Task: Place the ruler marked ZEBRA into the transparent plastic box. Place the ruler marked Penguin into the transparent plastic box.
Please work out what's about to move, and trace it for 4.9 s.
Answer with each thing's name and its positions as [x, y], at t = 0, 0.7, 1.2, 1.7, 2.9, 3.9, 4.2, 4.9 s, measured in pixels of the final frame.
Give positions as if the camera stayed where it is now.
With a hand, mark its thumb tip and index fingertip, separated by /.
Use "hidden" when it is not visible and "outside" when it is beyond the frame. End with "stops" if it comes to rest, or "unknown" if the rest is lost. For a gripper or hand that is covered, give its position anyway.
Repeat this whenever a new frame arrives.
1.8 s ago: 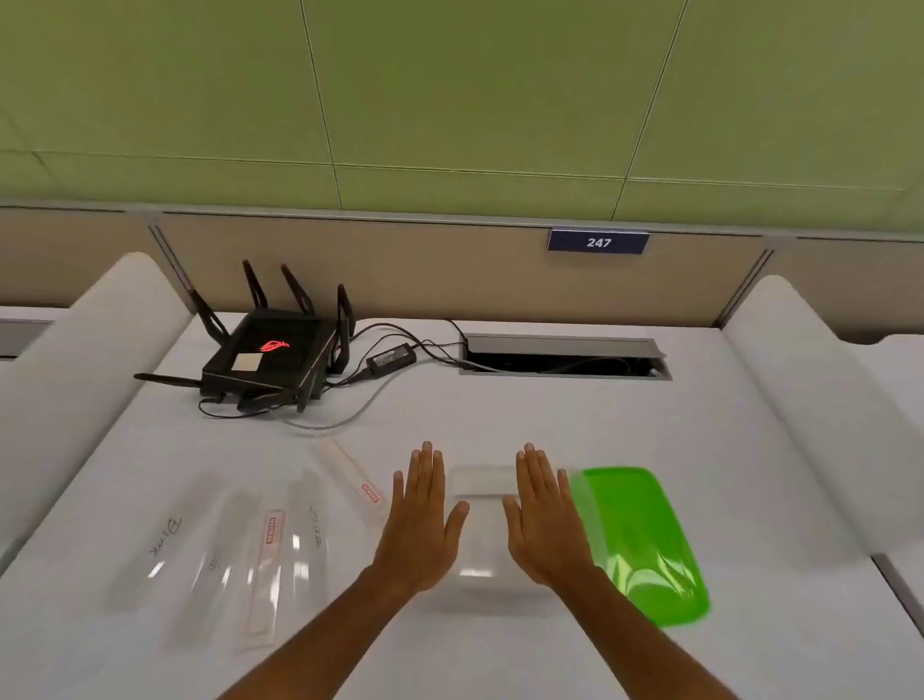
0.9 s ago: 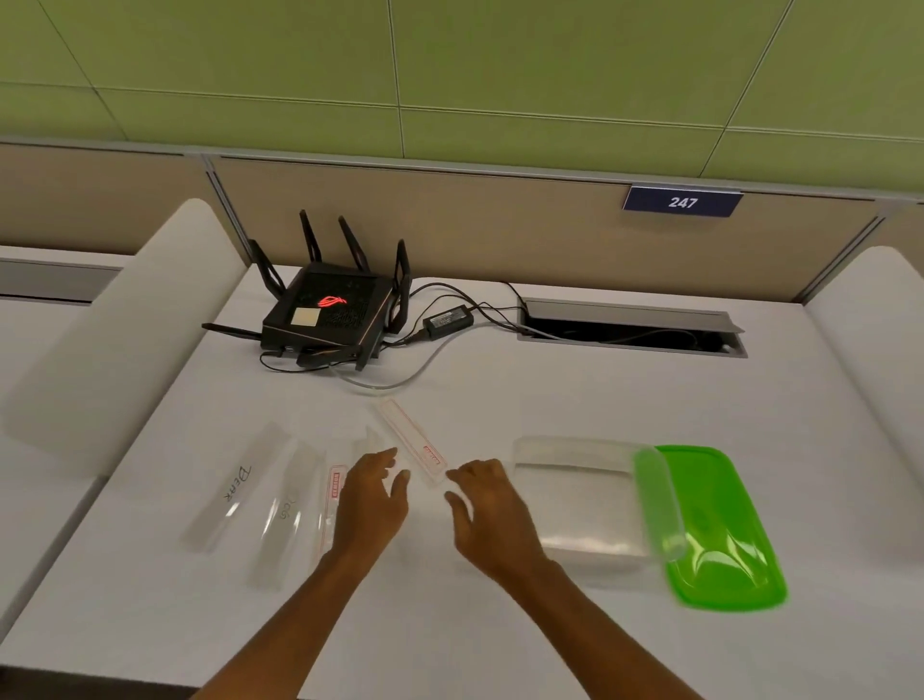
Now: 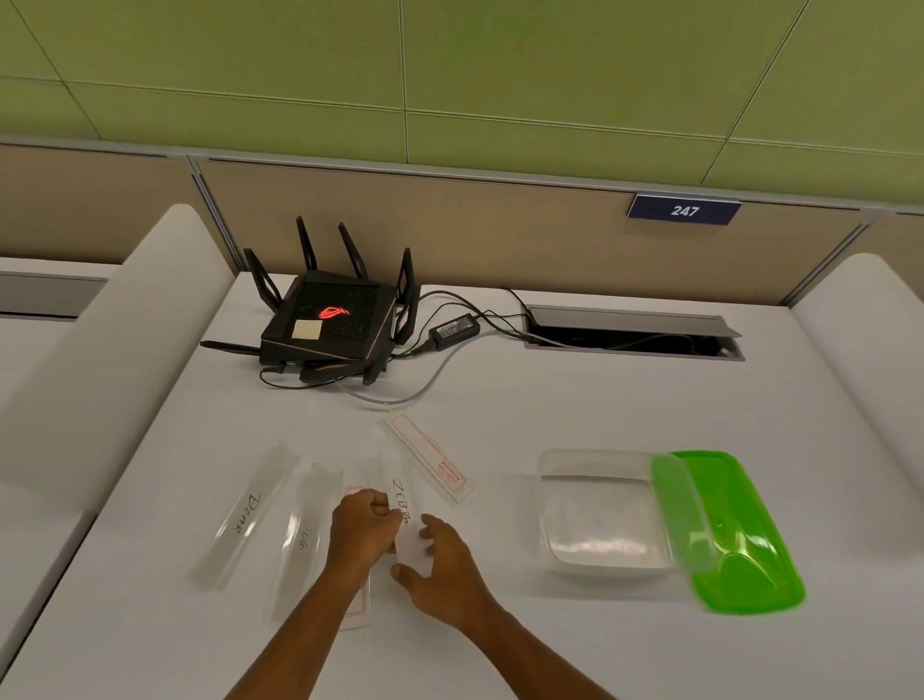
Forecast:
clear ruler marked ZEBRA: [403, 505] [462, 448] [573, 435] [625, 477] [608, 507] [601, 508] stops
left hand: [398, 514]/[398, 511] [456, 461]/[450, 448] [537, 424]/[523, 405] [587, 473]/[572, 438] [596, 500]/[569, 485] [557, 450]/[545, 431] [454, 462]/[445, 446] [400, 482]/[390, 462]
right hand: [387, 566]/[418, 517] [446, 481]/[466, 445] [576, 485]/[582, 430] [644, 506]/[637, 454] [641, 511]/[627, 487] [561, 453]/[563, 436] [465, 473]/[471, 448] [457, 473]/[451, 465]

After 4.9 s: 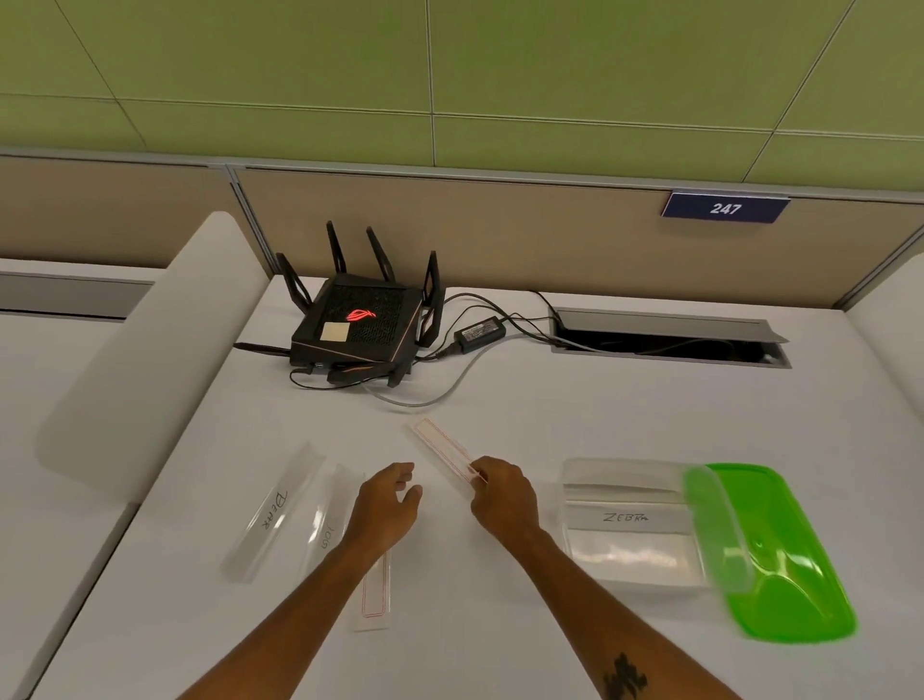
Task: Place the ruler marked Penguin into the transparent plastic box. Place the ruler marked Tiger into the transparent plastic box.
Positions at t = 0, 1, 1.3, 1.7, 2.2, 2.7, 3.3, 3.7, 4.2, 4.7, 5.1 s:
clear ruler marked Penguin: [449, 456] [515, 462] [565, 462] [627, 475] [649, 496] [642, 515] [632, 516] stops
left hand: [420, 486]/[411, 466] [452, 437]/[451, 428] [509, 441]/[509, 436] [575, 450]/[575, 450] [609, 484]/[605, 489] [616, 509]/[597, 508] [627, 519]/[592, 505] [623, 510]/[581, 491] [514, 458]/[498, 442] [390, 512]/[366, 490] [360, 519]/[342, 496]
right hand: [478, 480]/[472, 471] [558, 459]/[555, 464] [600, 517]/[600, 465] [651, 526]/[649, 471] [688, 525]/[679, 475] [679, 525]/[673, 491] [674, 523]/[661, 494] [658, 527]/[653, 490] [545, 477]/[545, 462] [407, 569]/[416, 538] [373, 591]/[386, 560]

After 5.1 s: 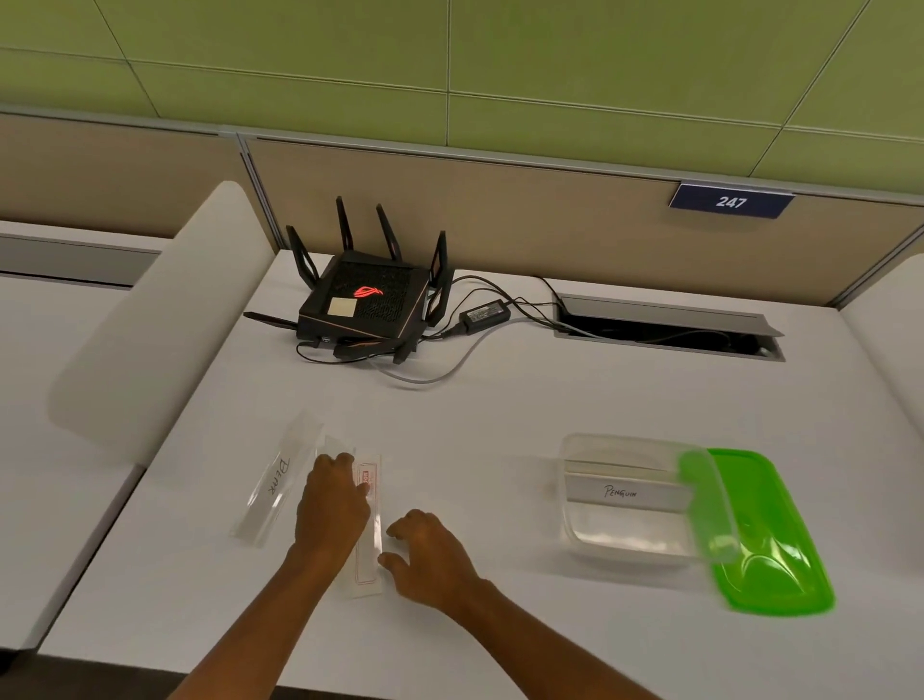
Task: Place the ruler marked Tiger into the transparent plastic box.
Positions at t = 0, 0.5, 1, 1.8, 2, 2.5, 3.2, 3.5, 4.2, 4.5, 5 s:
clear ruler marked Tiger: [367, 527] [371, 523] [426, 475] [556, 443] [587, 445] [636, 486] [627, 518] [624, 525] [625, 534] stops
left hand: [367, 486]/[350, 463] [366, 494]/[357, 495] [405, 452]/[403, 442] [540, 426]/[537, 416] [565, 420]/[564, 412] [588, 438]/[597, 435] [605, 488]/[605, 496] [616, 503]/[602, 503] [623, 524]/[601, 520] [629, 534]/[608, 510] [582, 460]/[571, 442]
right hand: [378, 554]/[391, 527] [378, 547]/[391, 525] [436, 481]/[431, 482] [562, 478]/[549, 451] [599, 483]/[586, 452] [671, 516]/[664, 461] [657, 543]/[641, 493] [655, 542]/[651, 517] [649, 542]/[654, 519] [657, 546]/[646, 509] [576, 461]/[577, 444]

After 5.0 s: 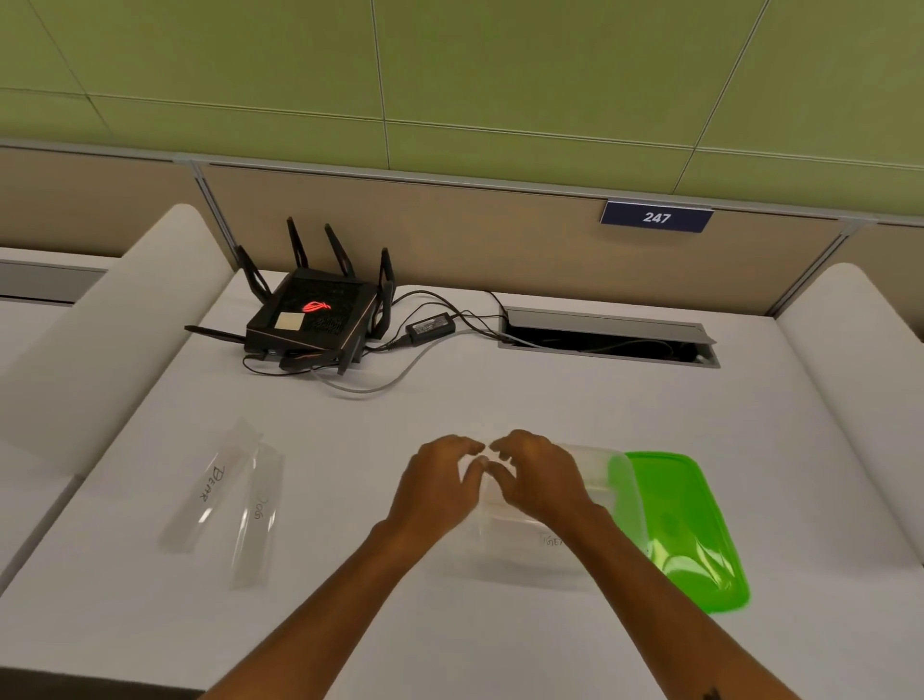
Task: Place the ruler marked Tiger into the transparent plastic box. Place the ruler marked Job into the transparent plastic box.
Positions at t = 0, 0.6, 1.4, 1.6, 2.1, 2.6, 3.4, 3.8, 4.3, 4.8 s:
clear ruler marked Job: [258, 515] [262, 509] [267, 499] [287, 479] [381, 437] [497, 434] [545, 506] [546, 525] [547, 536] [548, 538]
left hand: [482, 458]/[477, 442] [269, 483]/[259, 461] [258, 490]/[258, 490] [272, 471]/[274, 468] [362, 436]/[362, 429] [448, 422]/[443, 397] [508, 478]/[506, 469] [521, 495]/[517, 499] [522, 502]/[512, 503] [522, 507]/[510, 509]
right hand: [482, 460]/[489, 445] [301, 547]/[316, 502] [246, 569]/[270, 524] [274, 523]/[306, 482] [361, 460]/[390, 424] [500, 479]/[508, 432] [584, 528]/[570, 493] [579, 546]/[569, 504] [574, 537]/[577, 521] [579, 547]/[565, 509]

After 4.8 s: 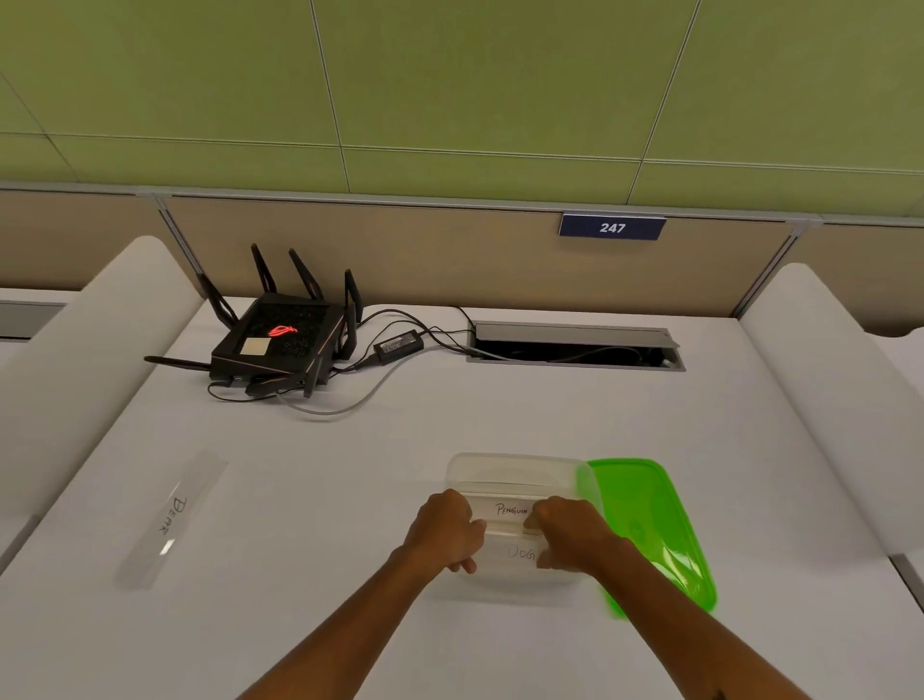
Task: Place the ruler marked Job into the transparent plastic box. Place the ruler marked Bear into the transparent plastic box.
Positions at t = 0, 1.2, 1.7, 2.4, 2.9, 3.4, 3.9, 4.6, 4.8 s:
clear ruler marked Bear: [173, 518] [173, 518] [178, 514] [222, 485] [324, 450] [441, 430] [513, 485] [515, 531] [516, 542]
left hand: [482, 521]/[471, 525] [214, 492]/[208, 472] [168, 500]/[163, 488] [195, 478]/[196, 471] [303, 453]/[302, 443] [408, 428]/[408, 419] [462, 462]/[463, 438] [492, 517]/[471, 517] [494, 523]/[471, 528]
right hand: [543, 559]/[530, 521] [254, 542]/[266, 500] [171, 593]/[190, 541] [197, 524]/[250, 475] [296, 472]/[332, 432] [432, 465]/[449, 420] [536, 515]/[528, 465] [550, 551]/[526, 511] [547, 558]/[525, 521]

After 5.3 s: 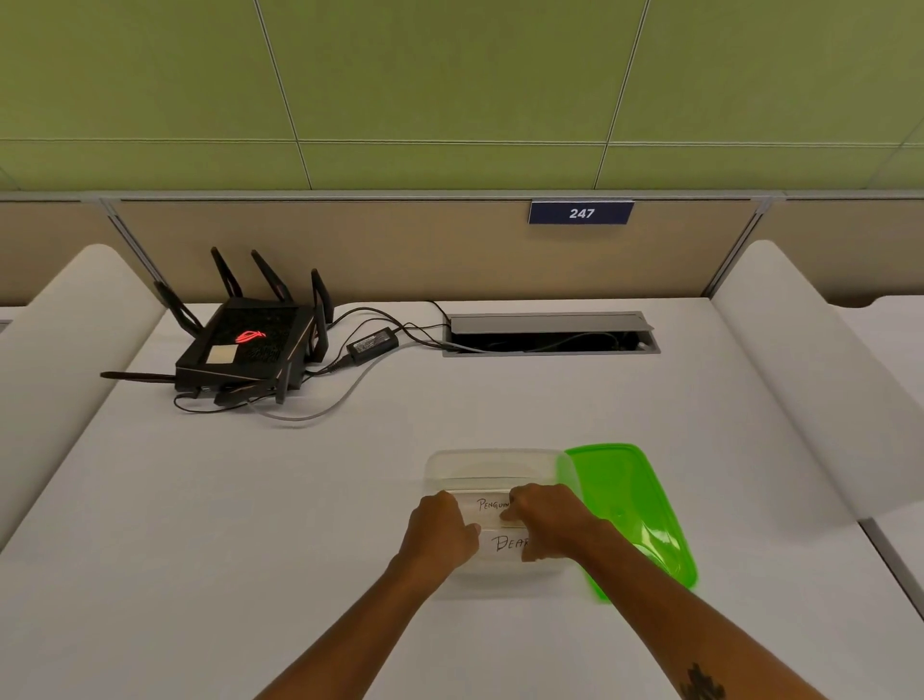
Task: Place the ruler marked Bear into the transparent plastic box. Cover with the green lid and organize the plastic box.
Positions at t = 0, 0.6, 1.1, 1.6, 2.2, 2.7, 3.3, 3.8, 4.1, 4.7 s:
green plastic lid: [628, 520] [628, 520] [628, 520] [629, 516] [659, 419] [525, 433] [502, 501] stops
left hand: [479, 525]/[456, 521] [491, 517]/[471, 477] [515, 618]/[500, 538] [513, 652]/[494, 574] [496, 501]/[496, 469] [441, 441]/[435, 407] [426, 494]/[417, 470] [435, 494]/[426, 477] [436, 494]/[433, 480] [439, 478]/[434, 468]
right hand: [525, 552]/[509, 510] [534, 505]/[530, 474] [614, 593]/[612, 549] [634, 605]/[632, 598] [728, 454]/[728, 439] [629, 403]/[625, 394] [569, 467]/[569, 464] [573, 473]/[574, 473] [572, 474]/[574, 473] [575, 465]/[570, 453]

